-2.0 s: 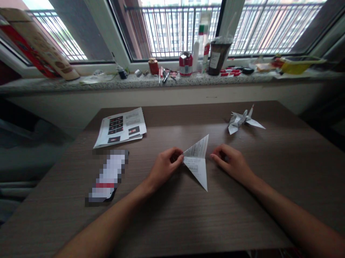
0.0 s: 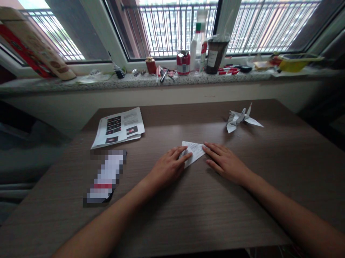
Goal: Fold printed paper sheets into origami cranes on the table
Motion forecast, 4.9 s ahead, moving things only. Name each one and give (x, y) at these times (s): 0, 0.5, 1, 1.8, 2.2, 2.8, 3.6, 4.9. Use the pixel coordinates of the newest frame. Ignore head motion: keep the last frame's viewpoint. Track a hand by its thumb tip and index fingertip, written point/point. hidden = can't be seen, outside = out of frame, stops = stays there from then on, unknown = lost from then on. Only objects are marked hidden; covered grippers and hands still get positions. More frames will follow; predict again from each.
folded printed origami paper: (193, 153) (194, 156) (193, 156) (195, 153) (195, 149) (193, 145) (186, 149) (188, 158)
left hand: (183, 165)/(192, 156) (188, 169)/(192, 160) (189, 169)/(193, 161) (185, 160)/(189, 156) (184, 158)/(186, 156) (184, 159)/(186, 155) (181, 157)/(184, 157) (177, 154)/(179, 149)
right hand: (207, 162)/(201, 148) (206, 165)/(201, 158) (206, 165)/(200, 161) (210, 163)/(204, 155) (204, 170)/(197, 155) (193, 162)/(188, 156) (196, 159)/(190, 157) (199, 156)/(192, 154)

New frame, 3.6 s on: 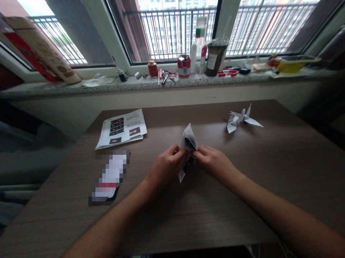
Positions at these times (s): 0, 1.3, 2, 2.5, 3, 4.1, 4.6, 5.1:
folded printed origami paper: (188, 148) (190, 157) (191, 159) (191, 160) (191, 161) (191, 162) (193, 161) (195, 154)
left hand: (183, 157)/(186, 156) (179, 153)/(181, 148) (179, 159)/(186, 154) (175, 163)/(185, 159) (180, 165)/(187, 159) (189, 168)/(191, 151) stops
right hand: (197, 158)/(192, 157) (201, 155)/(194, 153) (204, 154)/(198, 152) (207, 159)/(198, 158) (205, 162)/(198, 159) (193, 166)/(188, 148) (196, 165)/(194, 145) (203, 160)/(200, 141)

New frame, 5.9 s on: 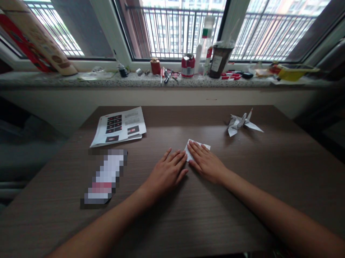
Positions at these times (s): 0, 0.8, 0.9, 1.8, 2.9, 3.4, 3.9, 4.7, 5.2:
folded printed origami paper: (195, 151) (195, 153) (195, 153) (192, 154) (190, 158) (190, 157) (190, 157) (194, 161) (194, 162)
left hand: (187, 171)/(189, 157) (189, 171)/(191, 158) (189, 171)/(191, 157) (184, 163)/(185, 152) (187, 168)/(190, 155) (189, 173)/(192, 157) (188, 174)/(192, 157) (191, 176)/(196, 163) (191, 179)/(196, 164)
right hand: (189, 161)/(187, 145) (199, 159)/(198, 142) (199, 159)/(198, 143) (202, 162)/(196, 150) (202, 169)/(193, 160) (204, 164)/(196, 157) (206, 162)/(199, 157) (204, 158)/(202, 158) (203, 157)/(201, 158)

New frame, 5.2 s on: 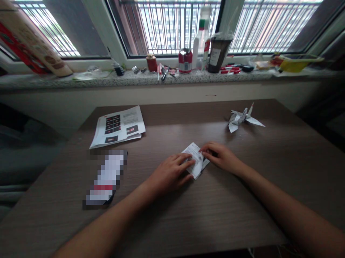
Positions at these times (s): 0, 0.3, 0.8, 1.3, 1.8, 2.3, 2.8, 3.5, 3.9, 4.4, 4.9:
left hand: (192, 176)/(197, 162) (192, 176)/(197, 166) (191, 177)/(197, 169) (190, 180)/(198, 170) (191, 181)/(199, 167) (192, 181)/(200, 168) (191, 184)/(201, 172) (190, 183)/(201, 174) (191, 187)/(201, 172) (192, 186)/(201, 172) (192, 186)/(201, 169)
right hand: (203, 154)/(201, 155) (201, 152)/(199, 153) (198, 152)/(198, 153) stops

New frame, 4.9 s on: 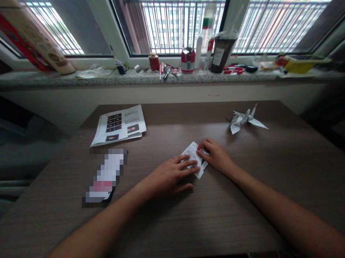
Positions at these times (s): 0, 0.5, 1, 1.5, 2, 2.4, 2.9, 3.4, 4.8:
left hand: (192, 187)/(201, 171) (192, 184)/(201, 170) (188, 168)/(194, 157) (186, 168)/(193, 158) (190, 171)/(194, 158) (190, 172)/(195, 158) (190, 172)/(194, 159) (191, 172)/(194, 159) (190, 171)/(196, 164)
right hand: (198, 151)/(199, 152) (199, 151)/(199, 151) (202, 153)/(200, 153) (203, 158)/(197, 158) (199, 154)/(197, 156) (197, 155)/(197, 155) (196, 155)/(196, 156) (196, 155)/(196, 156) (208, 183)/(196, 178)

